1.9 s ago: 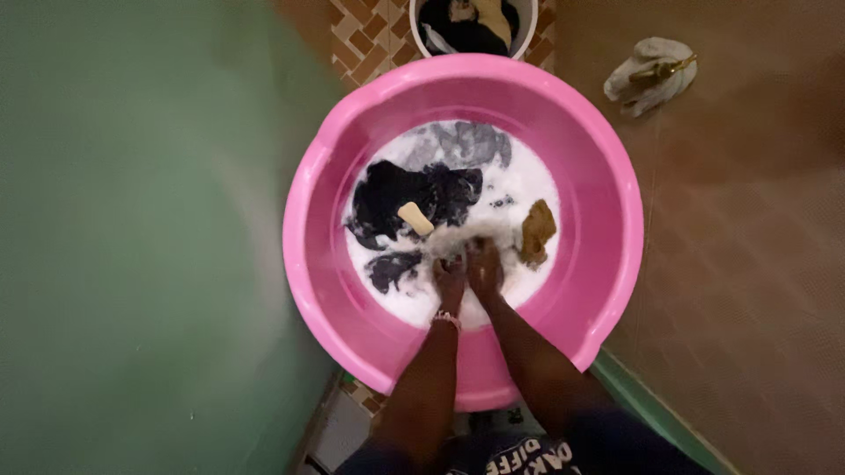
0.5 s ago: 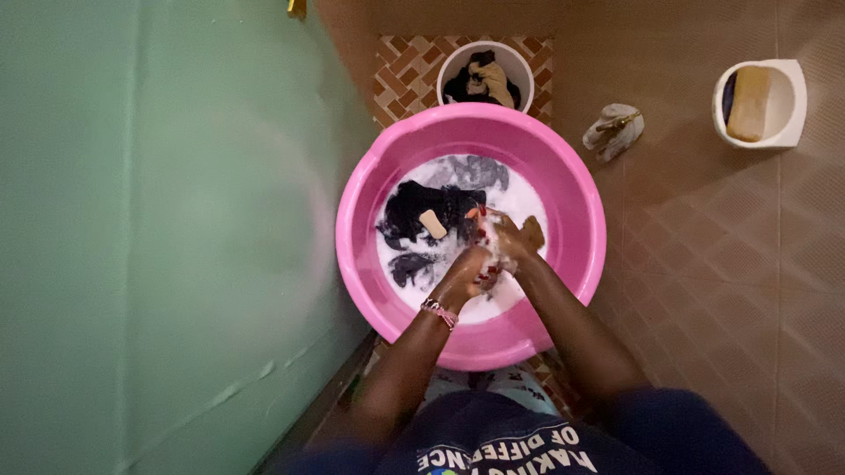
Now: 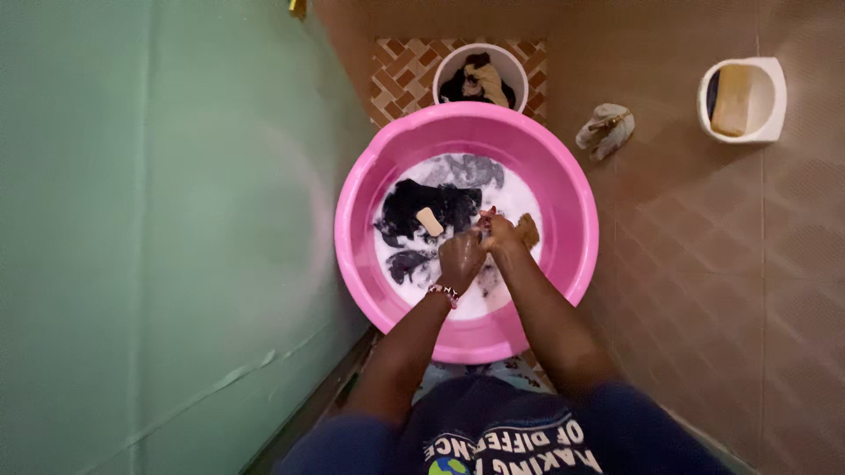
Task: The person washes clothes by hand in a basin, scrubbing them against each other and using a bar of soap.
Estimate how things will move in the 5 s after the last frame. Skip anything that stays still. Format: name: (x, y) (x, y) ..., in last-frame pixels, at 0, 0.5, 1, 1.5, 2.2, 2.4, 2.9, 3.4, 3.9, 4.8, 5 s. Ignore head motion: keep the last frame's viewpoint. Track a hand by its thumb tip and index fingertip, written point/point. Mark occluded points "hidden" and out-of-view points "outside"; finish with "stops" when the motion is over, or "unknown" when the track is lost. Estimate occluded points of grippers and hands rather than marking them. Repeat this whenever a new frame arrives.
small dark grey sock: (483, 231) (483, 226) (483, 70) hidden hidden hidden hidden hidden hidden hidden hidden
dark charcoal garment: hidden hidden hidden hidden hidden hidden (459, 294) (474, 311) (482, 305) (472, 284) (486, 291)
blue and pale green garment: hidden hidden hidden hidden hidden hidden (446, 249) (450, 256) (438, 233) stops
left hand: (481, 247)/(472, 244) (472, 209)/(480, 208) (462, 114)/(464, 112) (441, 219)/(446, 215) (423, 285)/(432, 287) (438, 291)/(444, 294) (459, 277)/(465, 275) (457, 283)/(464, 289) (467, 271)/(477, 272) (458, 261)/(473, 264) (478, 279)/(490, 283)
right hand: (489, 206)/(478, 212) (519, 192)/(487, 197) (548, 93)/(524, 107) (485, 201)/(475, 200) (467, 265)/(472, 270) (464, 276)/(469, 279) (454, 299)/(461, 286) (471, 279)/(475, 278) (474, 284)/(481, 267) (481, 260)/(484, 261) (488, 263)/(492, 255)

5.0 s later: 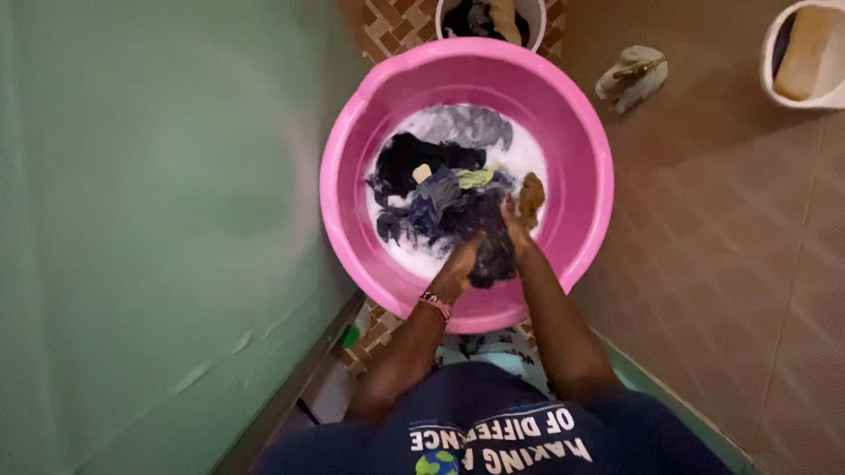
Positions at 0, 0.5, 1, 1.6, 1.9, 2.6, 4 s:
dark charcoal garment: (488, 243) (461, 230) (487, 249) (446, 248) (475, 235) (490, 218) (476, 196)
left hand: (481, 230)/(493, 235) (441, 202)/(465, 205) (487, 249)/(483, 237) (442, 191)/(469, 193) (467, 189)/(480, 193) (471, 204)/(478, 202) (571, 121)/(572, 122)
right hand: (492, 212)/(497, 203) (459, 267)/(462, 232) (495, 222)/(505, 202) (446, 272)/(440, 252) (482, 221)/(492, 206) (516, 170)/(511, 162) (582, 142)/(578, 131)

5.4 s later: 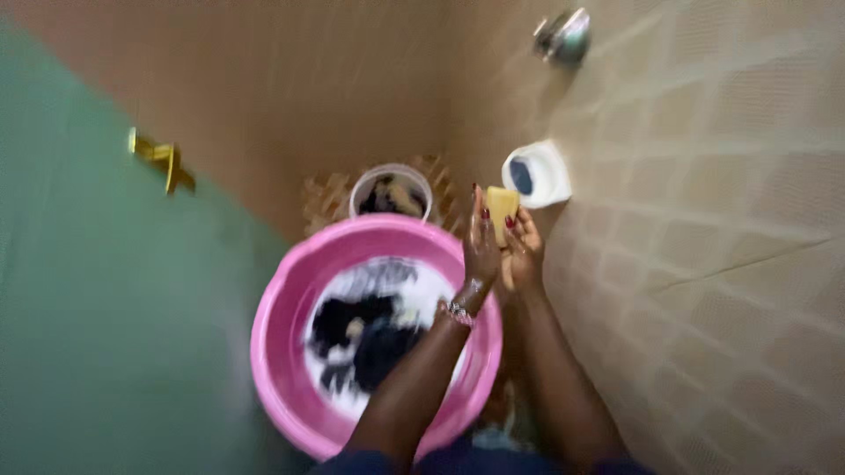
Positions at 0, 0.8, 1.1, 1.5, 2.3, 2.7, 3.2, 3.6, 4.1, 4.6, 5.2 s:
dark charcoal garment: (387, 354) (398, 389) (399, 386) (395, 389) (392, 391) (399, 404) (393, 394) (386, 422) (396, 395) (388, 381) (375, 398)
large tan soap bar: (502, 214) (442, 361) (409, 399) (426, 395) (366, 364) (386, 345) (395, 349) (363, 386) (411, 344) (347, 359) (390, 319)
left hand: (494, 212)/(486, 186) (389, 382)/(380, 376) (398, 392)/(386, 386) (396, 393)/(382, 379) (359, 372)/(386, 360) (379, 372)/(396, 361) (389, 370)/(403, 360) (362, 378)/(381, 364) (385, 368)/(397, 373) (364, 358)/(381, 352) (371, 359)/(393, 344)
right hand: (506, 222)/(510, 202) (427, 365)/(431, 351) (397, 402)/(398, 393) (408, 382)/(406, 378) (363, 382)/(358, 363) (366, 360)/(367, 349) (380, 355)/(381, 351) (352, 403)/(358, 379) (402, 356)/(394, 340) (328, 384)/(338, 353) (381, 322)/(385, 316)

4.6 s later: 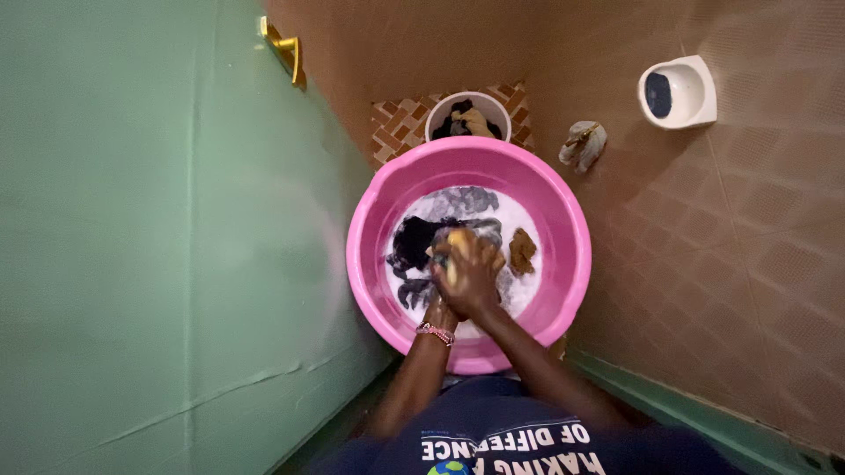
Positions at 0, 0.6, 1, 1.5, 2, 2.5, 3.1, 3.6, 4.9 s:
dark charcoal garment: (478, 277) (469, 289) (466, 287) (480, 291) (470, 276) (470, 282) (475, 282) (475, 293) (475, 309)
large tan soap bar: (457, 247) (487, 220) (476, 240) (492, 217) (477, 208) (473, 200) (455, 235) (470, 215) hidden
left hand: (452, 256)/(468, 253) (463, 256)/(483, 246) (452, 233)/(474, 241) (448, 243)/(481, 248) (442, 240)/(471, 239) (447, 236)/(470, 226) (446, 216)/(477, 213) (462, 220)/(499, 223) (450, 234)/(467, 232)
right hand: (435, 268)/(442, 243) (477, 223)/(477, 219) (465, 254)/(470, 234) (472, 235)/(484, 219) (458, 219)/(470, 204) (450, 219)/(458, 197) (449, 243)/(452, 218) (460, 231)/(469, 212) (453, 246)/(445, 232)

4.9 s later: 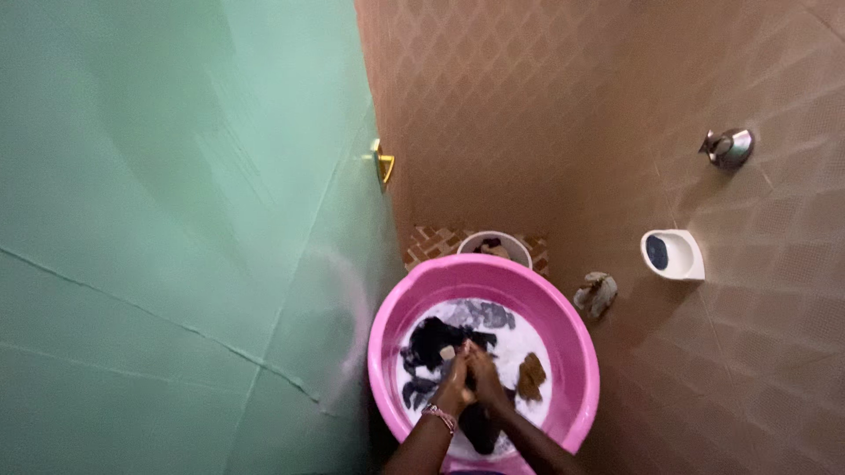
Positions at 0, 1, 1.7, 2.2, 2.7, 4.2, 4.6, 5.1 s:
dark charcoal garment: (479, 420) (482, 408) (473, 406) (478, 430) (460, 409) (472, 417) (465, 420) (480, 413)
large tan soap bar: hidden (464, 362) (460, 368) (468, 383) (475, 398) (474, 350) (477, 351) (499, 365)
left hand: (467, 339)/(481, 342) (471, 354)/(480, 350) (473, 363)/(481, 363) (494, 390)/(495, 394) (450, 375)/(449, 378) (450, 373)/(473, 375) (447, 388)/(470, 388) (459, 383)/(475, 385)
right hand: (470, 349)/(463, 336) (464, 360)/(465, 355) (441, 380)/(452, 359) (470, 379)/(479, 371) (467, 406)/(467, 390) (453, 368)/(450, 368) (459, 368)/(462, 355) (473, 365)/(470, 363)

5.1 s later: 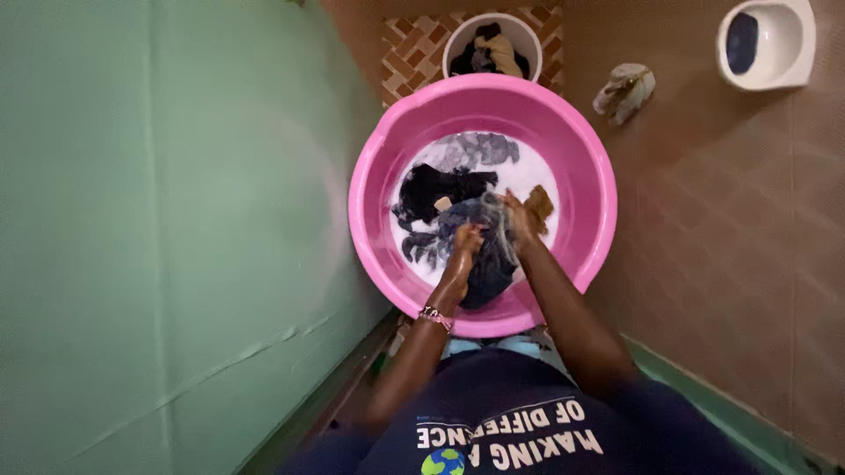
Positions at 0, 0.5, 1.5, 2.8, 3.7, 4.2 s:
dark charcoal garment: (488, 257) (477, 277) (488, 267) (477, 254) (474, 275) (466, 272)
large tan soap bar: (510, 205) (487, 207) (498, 229) (497, 224) (481, 213) (451, 214)
left hand: (463, 233)/(482, 231) (461, 243)/(480, 239) (467, 238)/(475, 242) (469, 233)/(484, 228) (460, 236)/(480, 233) (445, 237)/(464, 236)
right hand: (479, 209)/(476, 205) (467, 220)/(468, 214) (498, 248)/(483, 226) (476, 219)/(487, 210) (462, 233)/(467, 213) (453, 214)/(451, 210)

